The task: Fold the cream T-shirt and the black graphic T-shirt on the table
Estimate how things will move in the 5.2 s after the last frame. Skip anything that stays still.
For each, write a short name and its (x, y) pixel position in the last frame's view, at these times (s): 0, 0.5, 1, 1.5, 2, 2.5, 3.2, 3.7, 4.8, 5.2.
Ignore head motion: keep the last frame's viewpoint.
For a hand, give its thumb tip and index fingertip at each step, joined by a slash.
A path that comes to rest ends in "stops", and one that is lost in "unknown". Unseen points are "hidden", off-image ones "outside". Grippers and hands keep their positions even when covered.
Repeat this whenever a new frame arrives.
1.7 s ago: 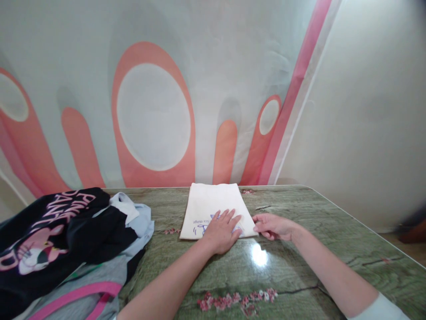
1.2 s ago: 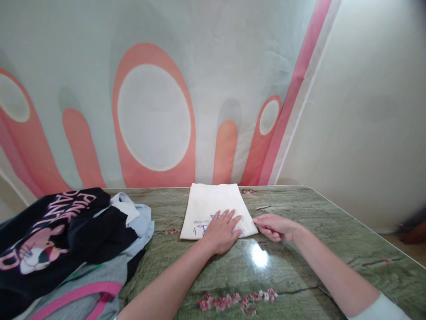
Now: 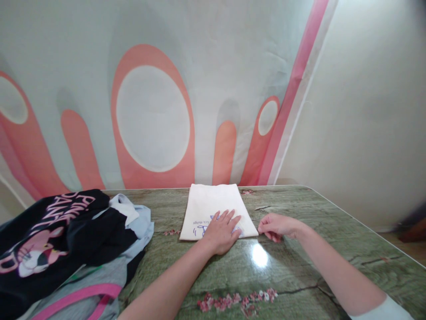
left hand: (241, 231)/(241, 217) (238, 232)/(238, 215) (240, 231)/(239, 216) (240, 231)/(237, 218) (227, 233)/(221, 218) (190, 240)/(190, 228) (181, 231)/(181, 224) (183, 236)/(184, 225) (183, 242)/(185, 223) (181, 236)/(181, 228)
right hand: (257, 228)/(262, 231) (236, 233)/(235, 213) (244, 226)/(247, 216) (225, 213)/(224, 205) (224, 217)/(222, 209) (223, 221)/(222, 210) (223, 222)/(222, 211) unknown

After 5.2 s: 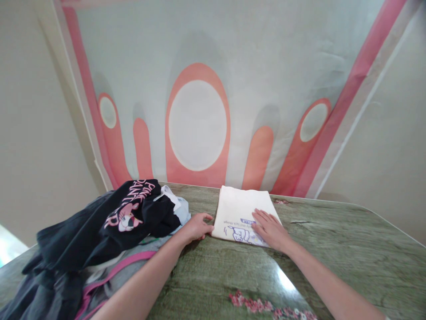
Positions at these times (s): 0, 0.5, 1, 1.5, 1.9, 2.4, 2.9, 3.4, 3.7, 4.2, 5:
left hand: (215, 229)/(214, 221) (238, 247)/(237, 226) (241, 258)/(229, 232) (236, 249)/(230, 243) (242, 226)/(238, 215) (229, 200)/(222, 194) (246, 222)/(242, 211) unknown

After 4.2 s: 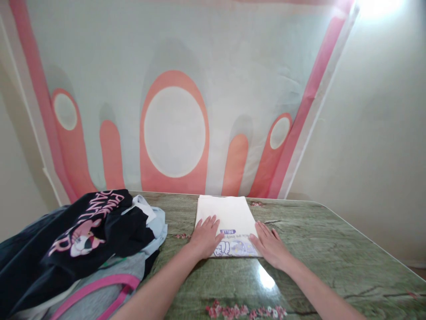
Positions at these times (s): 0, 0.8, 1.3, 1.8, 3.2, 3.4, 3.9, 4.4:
cream T-shirt with cartoon print: (226, 224) (225, 224) (226, 223) (219, 225) (237, 249) (237, 246) (234, 255) (233, 252)
left hand: (225, 234)/(222, 222) (239, 256)/(245, 240) (234, 246)/(241, 238) (235, 244)/(244, 242) (197, 234)/(196, 236) (201, 229)/(199, 230) (198, 254)/(211, 230) (212, 218)/(214, 209)
right hand: (253, 237)/(256, 224) (255, 236)/(253, 221) (265, 244)/(250, 234) (252, 242)/(251, 228) (239, 204)/(238, 199) (258, 210)/(259, 209) (267, 228)/(267, 222) (252, 212)/(249, 206)

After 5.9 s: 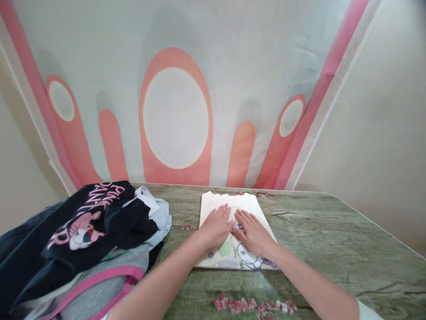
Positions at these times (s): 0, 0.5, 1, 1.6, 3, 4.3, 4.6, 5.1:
left hand: (233, 221)/(230, 209) (217, 218)/(214, 207) (249, 251)/(245, 229) (236, 276)/(256, 246) (235, 264)/(240, 237) (220, 234)/(217, 217) unknown
right hand: (236, 229)/(235, 214) (254, 223)/(256, 211) (249, 227)/(248, 214) (268, 212)/(269, 207) (277, 239)/(267, 226) (256, 226)/(262, 214) (253, 230)/(252, 216) (259, 224)/(260, 213)

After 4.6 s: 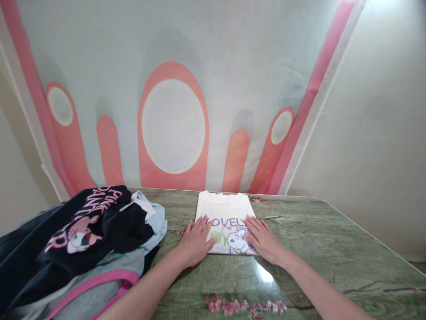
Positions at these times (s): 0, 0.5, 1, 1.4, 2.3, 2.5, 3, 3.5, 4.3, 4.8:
cream T-shirt with cartoon print: (226, 222) (226, 222) (227, 225) (230, 245) (231, 240) stops
right hand: (247, 234)/(246, 220) (253, 228)/(254, 218) (260, 228)/(261, 219) (276, 260)/(266, 245) (241, 220)/(244, 209) (241, 216)/(245, 206) (243, 210)/(247, 204) (246, 209)/(255, 203) (239, 216)/(243, 206) (236, 223)/(239, 211)

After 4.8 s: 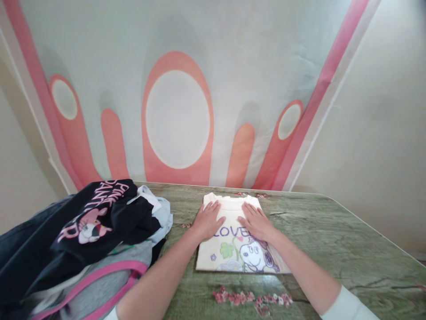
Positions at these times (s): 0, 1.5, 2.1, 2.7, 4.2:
cream T-shirt with cartoon print: (236, 232) (263, 227) (321, 226) (332, 226) (335, 231)
left hand: (224, 218)/(221, 205) (212, 206)/(210, 201) (213, 209)/(210, 203) (213, 209)/(210, 203) (195, 214)/(192, 199)
right hand: (240, 218)/(243, 206) (284, 219)/(283, 221) (343, 221)/(340, 225) (351, 215)/(356, 213) (223, 238)/(218, 226)

